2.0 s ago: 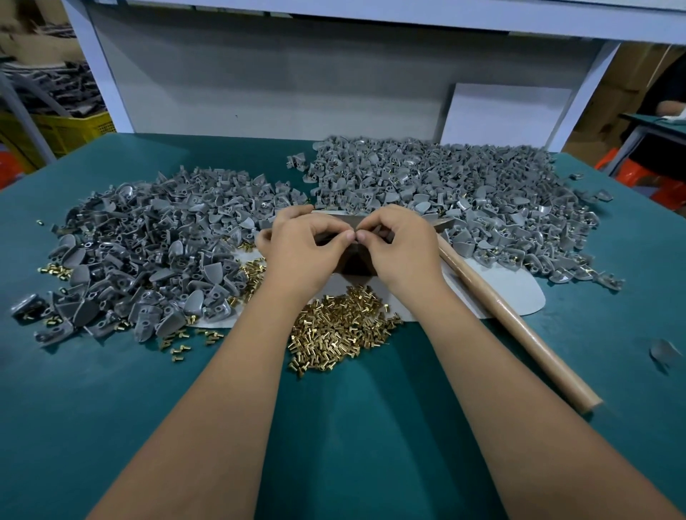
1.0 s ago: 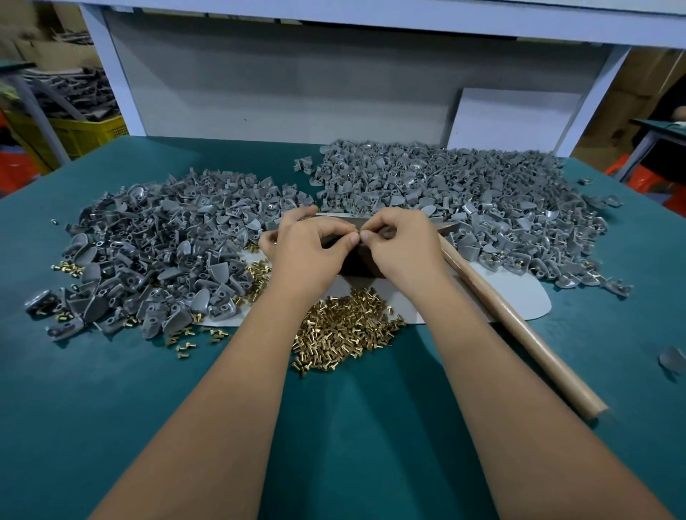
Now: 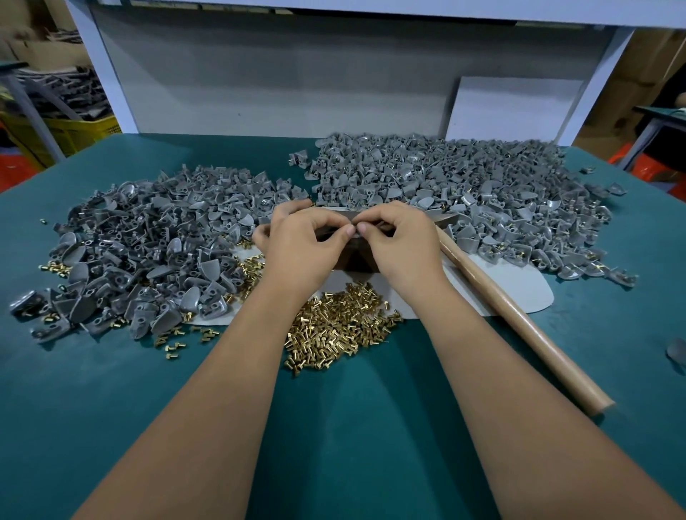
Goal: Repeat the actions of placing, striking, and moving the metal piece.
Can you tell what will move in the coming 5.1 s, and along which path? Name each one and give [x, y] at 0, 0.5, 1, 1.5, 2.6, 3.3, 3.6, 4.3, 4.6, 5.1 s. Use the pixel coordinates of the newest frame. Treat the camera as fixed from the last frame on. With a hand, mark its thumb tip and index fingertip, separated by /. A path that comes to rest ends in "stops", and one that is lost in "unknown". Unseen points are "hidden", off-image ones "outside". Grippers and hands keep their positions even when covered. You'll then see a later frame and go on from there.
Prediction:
hammer with wooden handle: [506, 306] [506, 306] [497, 303] [506, 233] [499, 196] [475, 240] [486, 250] [503, 231] [501, 236] [494, 279]
right hand: [361, 225]/[350, 221] [361, 228]/[350, 217] [446, 252]/[454, 259] [413, 188]/[398, 152] [396, 150]/[370, 111] [393, 197]/[373, 166] [397, 207]/[374, 179] [399, 204]/[373, 173] [396, 207]/[367, 176] [451, 223]/[448, 217]

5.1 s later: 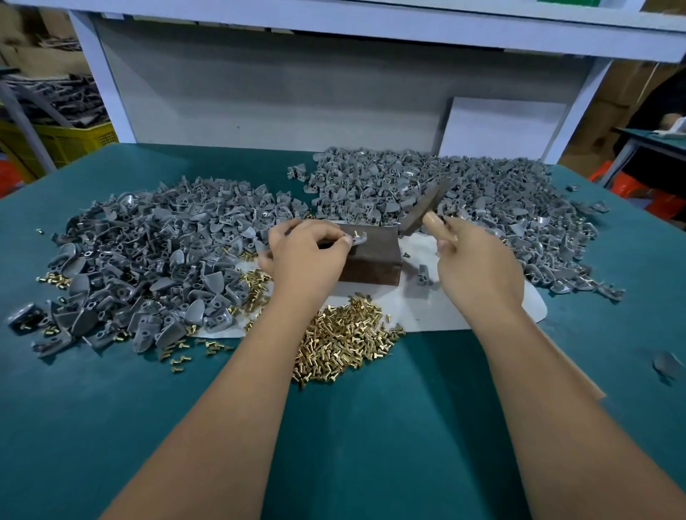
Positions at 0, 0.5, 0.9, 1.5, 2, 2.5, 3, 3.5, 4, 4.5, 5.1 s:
hammer with wooden handle: [493, 294] [499, 314] [499, 314] [499, 314] [497, 315] [504, 264] [534, 246] [517, 246] [498, 279] [499, 309] [506, 323]
left hand: [347, 233]/[350, 243] [350, 237]/[351, 240] [349, 235]/[351, 239] [349, 237]/[349, 239] [350, 235]/[350, 242] [355, 237]/[351, 242] [354, 238]/[349, 236] [354, 237]/[350, 238] [353, 237]/[352, 241] [349, 233]/[354, 240] [355, 228]/[357, 230]
right hand: [450, 239]/[446, 233] [391, 226]/[387, 212] [360, 238]/[358, 242] [363, 240]/[363, 247] [445, 249]/[463, 260] [437, 210]/[433, 190] [413, 217]/[385, 191] [414, 193]/[389, 154] [444, 213]/[426, 192] [450, 251]/[457, 265] [360, 239]/[361, 232]

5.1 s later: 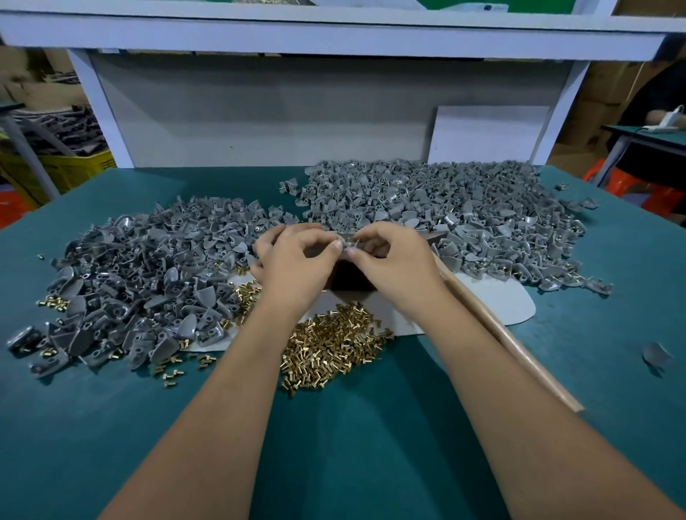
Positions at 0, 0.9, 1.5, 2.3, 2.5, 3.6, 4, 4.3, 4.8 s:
small gray bracket piece: hidden hidden [271, 246] [327, 245] [322, 242] [335, 251] [340, 252] stops
left hand: [340, 236]/[342, 238] [243, 264]/[263, 221] [255, 244]/[266, 234] [323, 243]/[330, 231] [314, 234]/[323, 229] [319, 253]/[337, 208] [336, 253]/[330, 216] [339, 253]/[335, 221] [342, 252]/[333, 223]
right hand: [346, 247]/[347, 240] [262, 333]/[271, 317] [267, 333]/[268, 332] [353, 248]/[344, 241] [355, 249]/[344, 240] [356, 247]/[344, 226] [350, 247]/[335, 217] [355, 250]/[334, 211] [350, 247]/[324, 205]

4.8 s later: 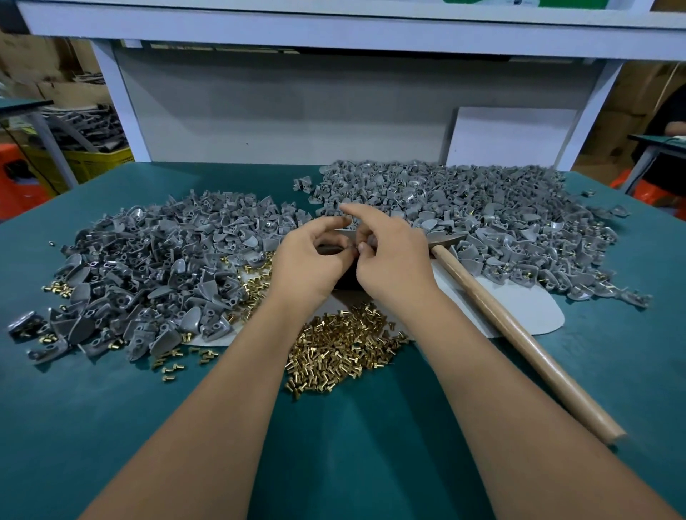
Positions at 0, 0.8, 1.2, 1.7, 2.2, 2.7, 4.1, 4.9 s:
left hand: [356, 250]/[347, 220] [355, 248]/[351, 219] [356, 248]/[355, 222] [355, 248]/[358, 223] [355, 249]/[358, 226] stops
right hand: [365, 245]/[339, 199] [360, 238]/[357, 244] [362, 239]/[357, 245] [359, 238]/[354, 237] [361, 241]/[356, 242] [361, 240]/[356, 241] [359, 240]/[359, 246] [383, 218]/[365, 228]

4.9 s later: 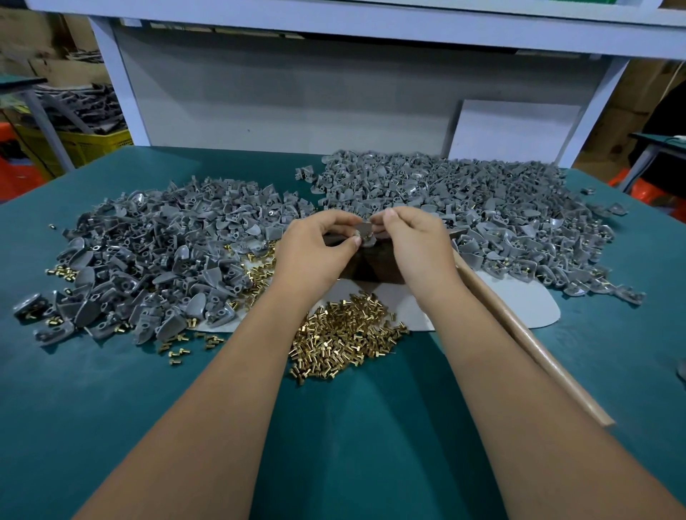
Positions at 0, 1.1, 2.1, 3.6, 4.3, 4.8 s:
hammer with wooden handle: [506, 316] [506, 316] [503, 311] [509, 228] [519, 244] [504, 263]
left hand: [359, 236]/[366, 219] [360, 239]/[367, 219] [360, 237]/[361, 230] [358, 230]/[357, 229] stops
right hand: [387, 211]/[369, 220] [368, 229]/[361, 236] [449, 260]/[467, 265] [415, 180]/[393, 148] [409, 221]/[372, 166] [403, 234]/[368, 182]

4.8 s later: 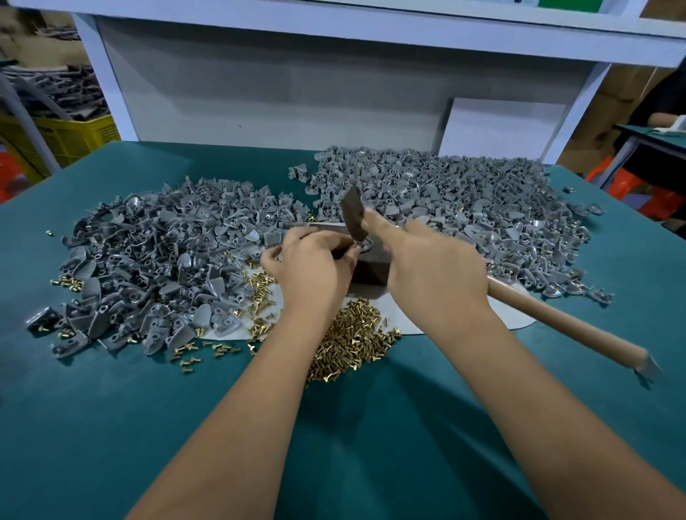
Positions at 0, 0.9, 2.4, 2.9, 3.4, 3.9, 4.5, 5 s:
hammer with wooden handle: [488, 285] [510, 246] [483, 324] stops
small gray bracket piece: hidden hidden hidden hidden [276, 222] [306, 214] [338, 240] [324, 238]
left hand: [353, 238]/[349, 235] [353, 241]/[352, 235] [339, 236]/[352, 225] [259, 259]/[274, 249] [274, 229]/[281, 201] [301, 215]/[303, 207] [328, 231]/[338, 244] [310, 231]/[312, 223]
right hand: [397, 246]/[365, 198] [403, 224]/[383, 208] [409, 190]/[432, 163] [281, 310]/[295, 303] [295, 311]/[289, 303] [304, 293]/[306, 296] [366, 238]/[364, 232] [379, 237]/[369, 227]

